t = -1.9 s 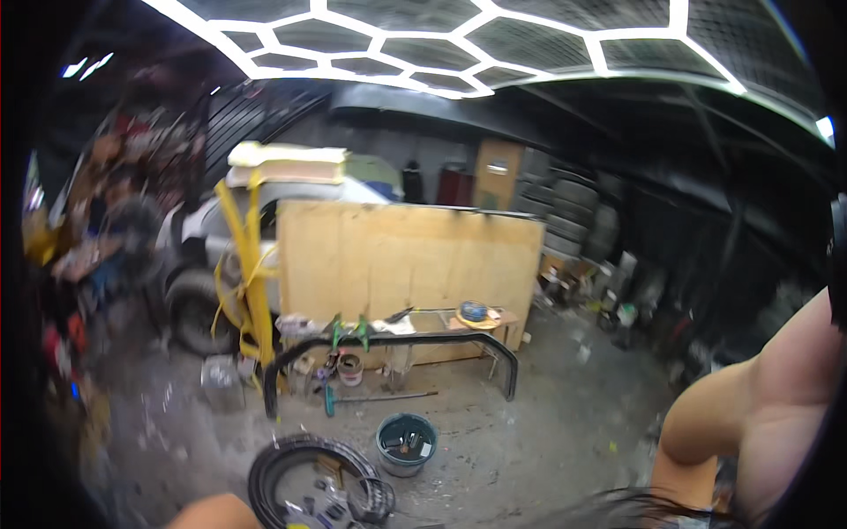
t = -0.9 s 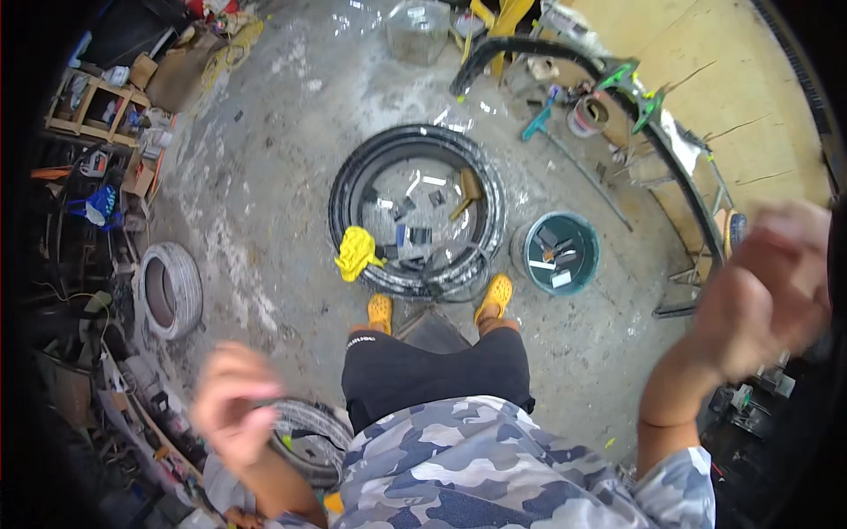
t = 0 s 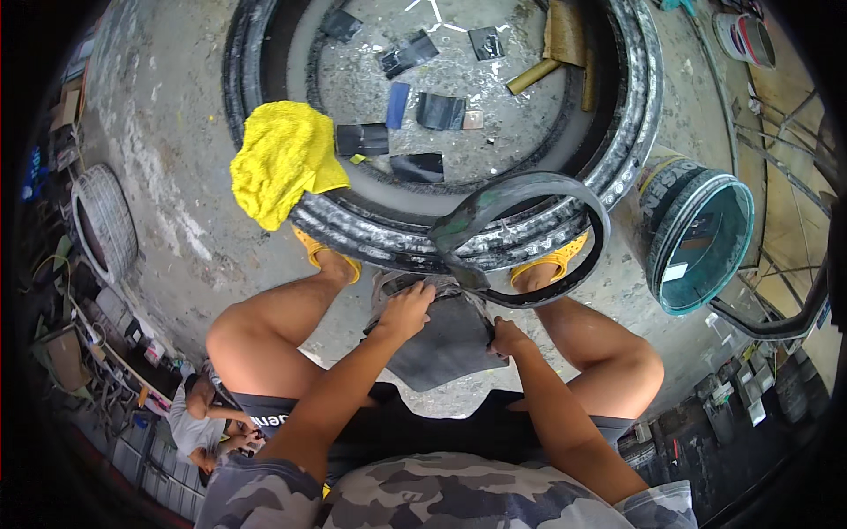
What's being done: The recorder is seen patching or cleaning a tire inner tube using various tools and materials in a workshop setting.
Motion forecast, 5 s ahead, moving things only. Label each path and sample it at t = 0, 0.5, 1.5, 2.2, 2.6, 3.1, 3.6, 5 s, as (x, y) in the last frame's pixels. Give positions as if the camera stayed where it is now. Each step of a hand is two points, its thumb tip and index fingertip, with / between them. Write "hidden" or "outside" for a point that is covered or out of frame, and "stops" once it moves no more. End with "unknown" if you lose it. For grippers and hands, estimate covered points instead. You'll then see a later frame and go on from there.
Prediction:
low gray stool with dark seat pad: (434, 331) (446, 297) (430, 282) (444, 268) (450, 299) stops
left hand: (427, 316)/(427, 295) (430, 300)/(427, 274) (410, 312)/(394, 294) (421, 293)/(409, 270) (387, 422)/(377, 404) (350, 397)/(338, 389) (335, 234)/(314, 211) (373, 210)/(358, 200)
right hand: (487, 348)/(499, 327) (494, 339)/(492, 316) (450, 322)/(448, 290) (459, 311)/(478, 293) (544, 416)/(561, 412) (516, 423)/(528, 420) (616, 251)/(605, 235) (584, 230)/(564, 200)

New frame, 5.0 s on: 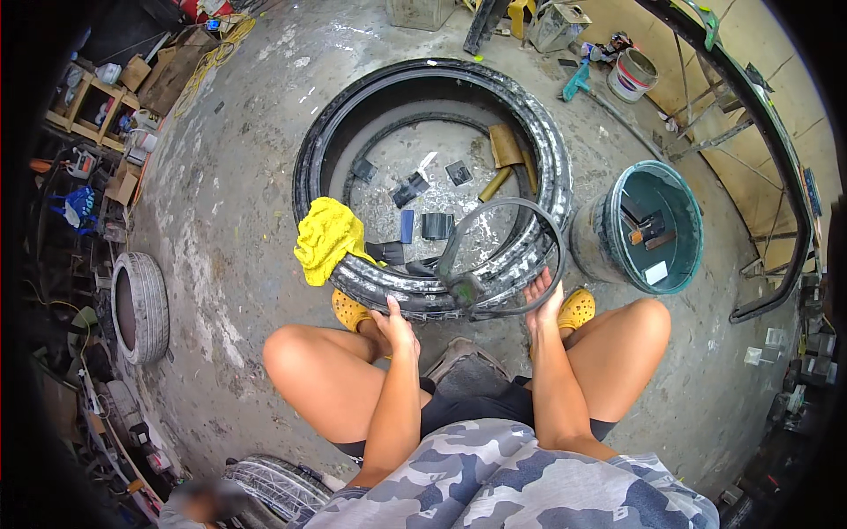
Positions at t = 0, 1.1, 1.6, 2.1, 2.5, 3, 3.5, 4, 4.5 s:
wooden block wrapped in black sandpaper: (646, 230) (646, 230) (646, 230) (646, 230) (646, 230) (660, 236) (646, 229) (671, 237) (568, 258)
left hand: (392, 294)/(380, 297) (392, 290)/(366, 292) (425, 302)/(423, 310) (377, 265)/(371, 255) (375, 270)/(369, 260) (401, 257)/(392, 247) (392, 252)/(382, 241) (413, 246)/(406, 229) (495, 224)/(462, 199)
right hand: (560, 271)/(541, 265) (551, 263)/(534, 253) (600, 234)/(592, 239) (673, 194)/(668, 195) (638, 210)/(647, 222) (661, 226)/(667, 230) (645, 223)/(652, 220) (668, 232)/(675, 222) (582, 240)/(593, 215)

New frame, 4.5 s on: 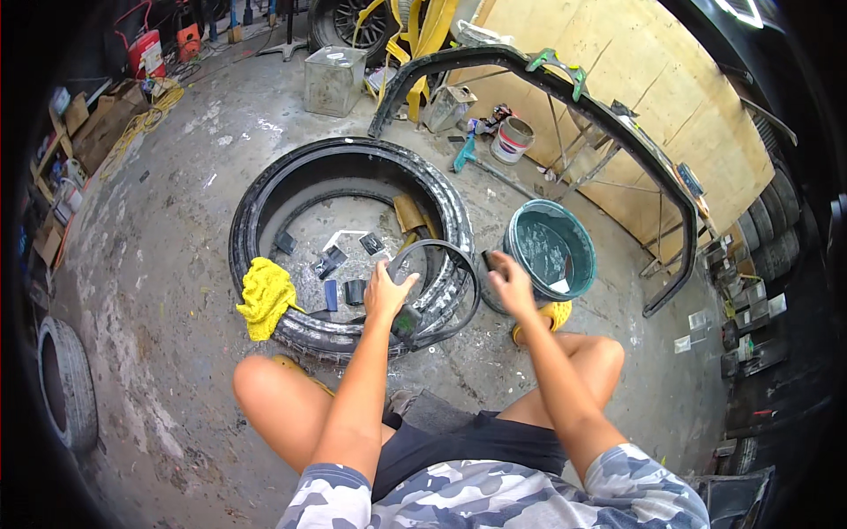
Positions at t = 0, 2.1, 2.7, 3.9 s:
dark gray ring with green patch: (431, 294) (425, 295) (426, 294) (404, 271)
wooden block wrapped in black sandpaper: (492, 263) (463, 296) (466, 278) (427, 280)
left hand: (416, 276)/(383, 260) (393, 270)/(378, 278) (398, 269)/(383, 276) (428, 235)/(397, 229)
right hand: (491, 274)/(496, 252) (473, 333)/(462, 308) (476, 322)/(463, 299) (417, 326)/(410, 302)

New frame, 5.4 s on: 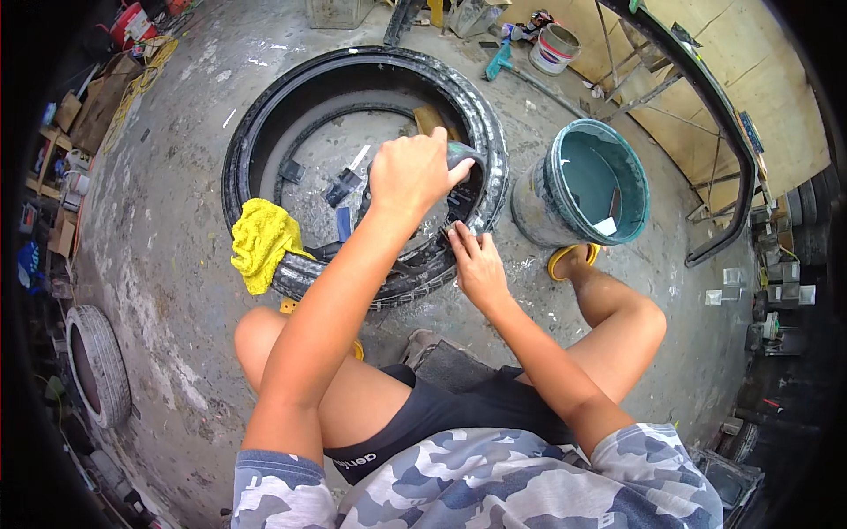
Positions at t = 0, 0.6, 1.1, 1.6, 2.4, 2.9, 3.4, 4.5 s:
dark gray ring with green patch: (423, 209) (425, 202) (428, 199) (430, 197) (428, 198) (437, 197) (432, 195) (429, 197)
wooden block wrapped in black sandpaper: (451, 231) (454, 218) (438, 237) (464, 182) (438, 225) (467, 193) (464, 187) (509, 187)
left hand: (469, 165)/(431, 151) (463, 159)/(426, 147) (470, 158)/(434, 144) (469, 157)/(430, 139) (463, 156)/(421, 140) (469, 155)/(430, 135) (463, 153)/(421, 135) (431, 140)/(394, 142)
right hand: (459, 265)/(449, 236) (461, 257)/(453, 225) (454, 261)/(446, 229) (471, 217)/(464, 193) (453, 244)/(441, 223) (473, 223)/(464, 203) (473, 217)/(464, 196) (516, 212)/(509, 183)

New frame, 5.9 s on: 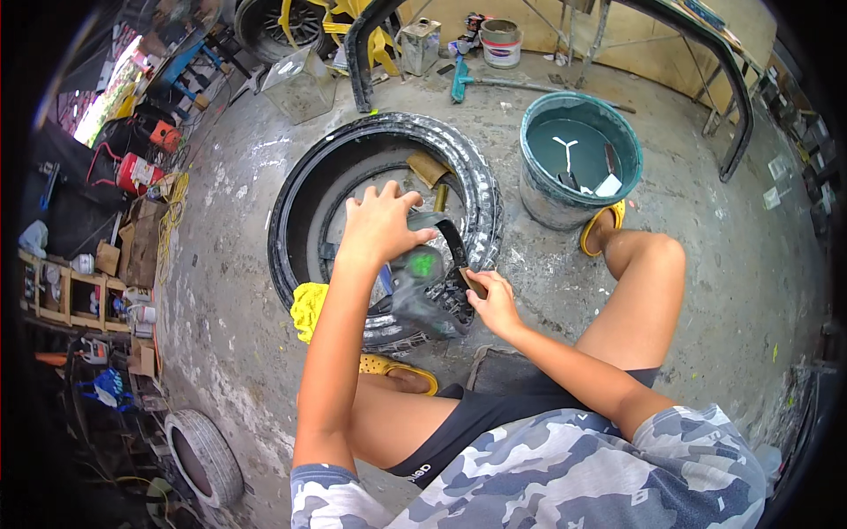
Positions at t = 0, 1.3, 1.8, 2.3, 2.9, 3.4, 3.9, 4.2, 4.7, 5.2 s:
dark gray ring with green patch: (426, 271) (424, 261) (433, 251) (437, 251) (425, 255) (420, 259) (422, 259) (423, 260) (419, 265) (406, 273)
wooden block wrapped in black sandpaper: (472, 282) (452, 301) (450, 289) (454, 248) (480, 271) (490, 290) (466, 300) (461, 305) (444, 322) (456, 268)
left hand: (433, 243)/(415, 210) (430, 234)/(395, 194) (458, 216)/(427, 191) (452, 217)/(423, 192) (432, 225)/(400, 196) (423, 230)/(386, 198) (427, 229)/(391, 200) (428, 230)/(392, 203) (418, 234)/(381, 208) (392, 241)/(351, 217)
right hand: (469, 293)/(469, 273) (463, 316)/(446, 297) (461, 300)/(447, 280) (469, 279)/(449, 255) (487, 265)/(480, 242) (485, 285)/(480, 260) (473, 304)/(454, 276) (470, 310)/(453, 281) (454, 327)/(443, 294) (476, 287)/(452, 258)

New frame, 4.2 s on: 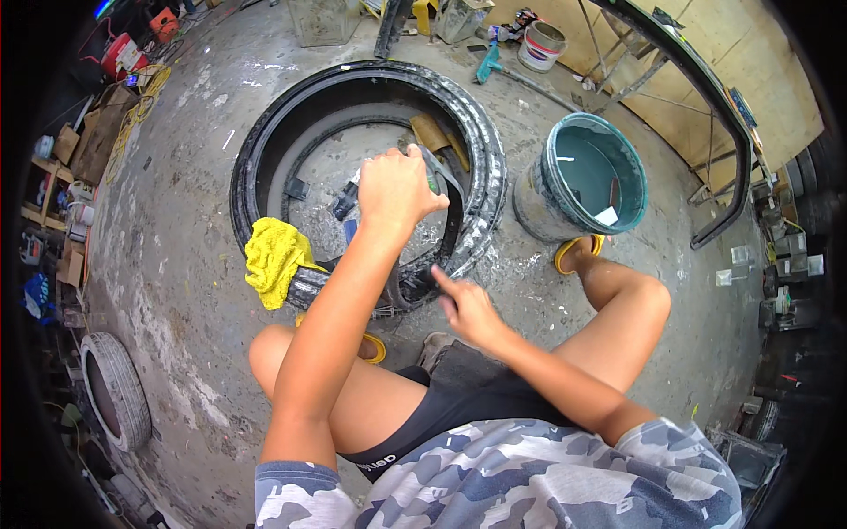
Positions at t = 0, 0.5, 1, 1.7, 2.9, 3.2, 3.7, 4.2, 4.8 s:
dark gray ring with green patch: (422, 229) (415, 232) (397, 237) (402, 245) (405, 248) (404, 250) (412, 247) (421, 244) (414, 246)
wooden block wrapped in black sandpaper: (441, 287) (419, 302) (445, 247) (502, 243) (458, 232) (453, 263) (468, 241) (475, 225) (461, 275)
left hand: (439, 198)/(407, 156) (426, 199)/(393, 157) (395, 198)/(354, 156) (363, 222)/(337, 216) (369, 217)/(349, 223) (365, 220)/(344, 225) unknown
right hand: (447, 295)/(440, 259) (429, 309)/(426, 270) (459, 272)/(446, 236) (494, 242)/(502, 217) (470, 255)/(460, 227) (474, 278)/(454, 252) (483, 254)/(464, 230) (485, 247)/(475, 223) (475, 291)/(463, 270)

